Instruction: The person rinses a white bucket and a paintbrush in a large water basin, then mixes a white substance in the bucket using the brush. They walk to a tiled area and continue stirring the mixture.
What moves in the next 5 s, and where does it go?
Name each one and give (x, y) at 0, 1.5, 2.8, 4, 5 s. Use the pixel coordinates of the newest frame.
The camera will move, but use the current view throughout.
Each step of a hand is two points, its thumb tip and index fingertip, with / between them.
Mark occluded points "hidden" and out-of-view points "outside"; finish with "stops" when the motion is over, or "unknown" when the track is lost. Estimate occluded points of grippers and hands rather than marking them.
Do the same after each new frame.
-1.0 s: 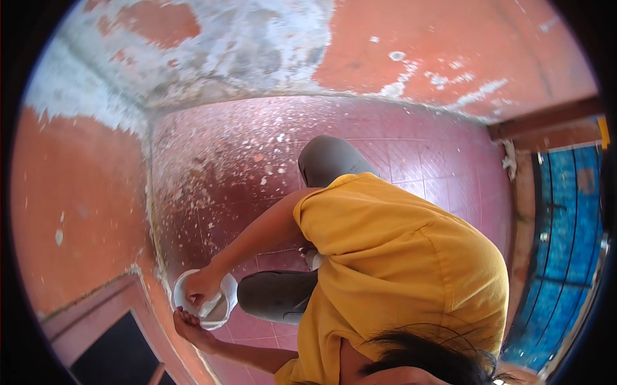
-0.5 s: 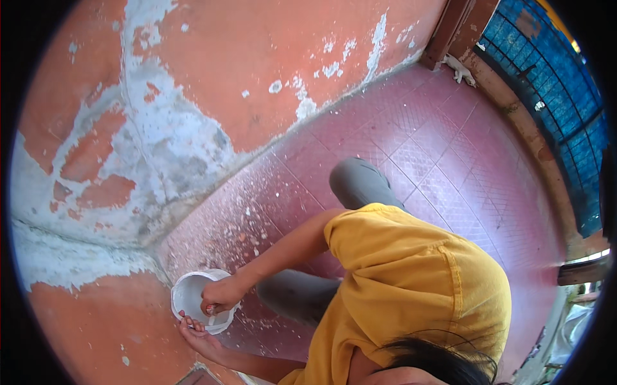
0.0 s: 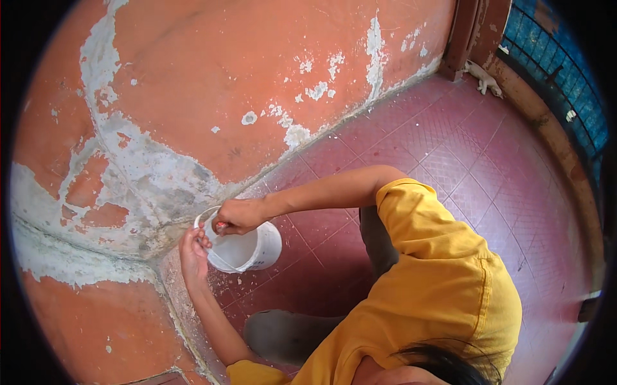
white plastic bucket: (241, 243) (304, 184) stops
paintbrush: (223, 226) (306, 184) (312, 178) (307, 184) (309, 183)
left hand: (194, 230)/(201, 226) (274, 180)/(271, 181) (270, 183)/(262, 187) (275, 170)/(265, 164) (273, 175)/(263, 170)
right hand: (226, 238)/(223, 234) (301, 174)/(301, 176) (312, 167)/(311, 170) (307, 174)/(308, 176) (309, 175)/(309, 177)

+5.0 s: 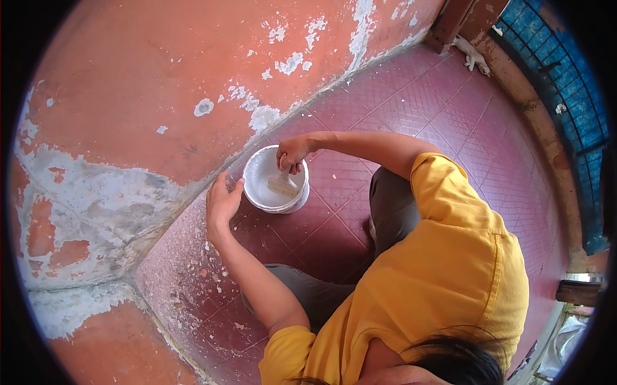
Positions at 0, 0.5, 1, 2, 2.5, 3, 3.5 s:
left hand: (240, 181)/(227, 173) (241, 180)/(227, 173) (243, 180)/(228, 173) (239, 182)/(226, 174) (239, 184)/(227, 176) (235, 193)/(228, 195) (229, 202)/(224, 201)
right hand: (283, 171)/(283, 172) (284, 172)/(283, 172) (286, 172)/(286, 171) (284, 174)/(283, 174) (281, 173)/(279, 174) (276, 177)/(276, 176) (272, 181)/(272, 179)

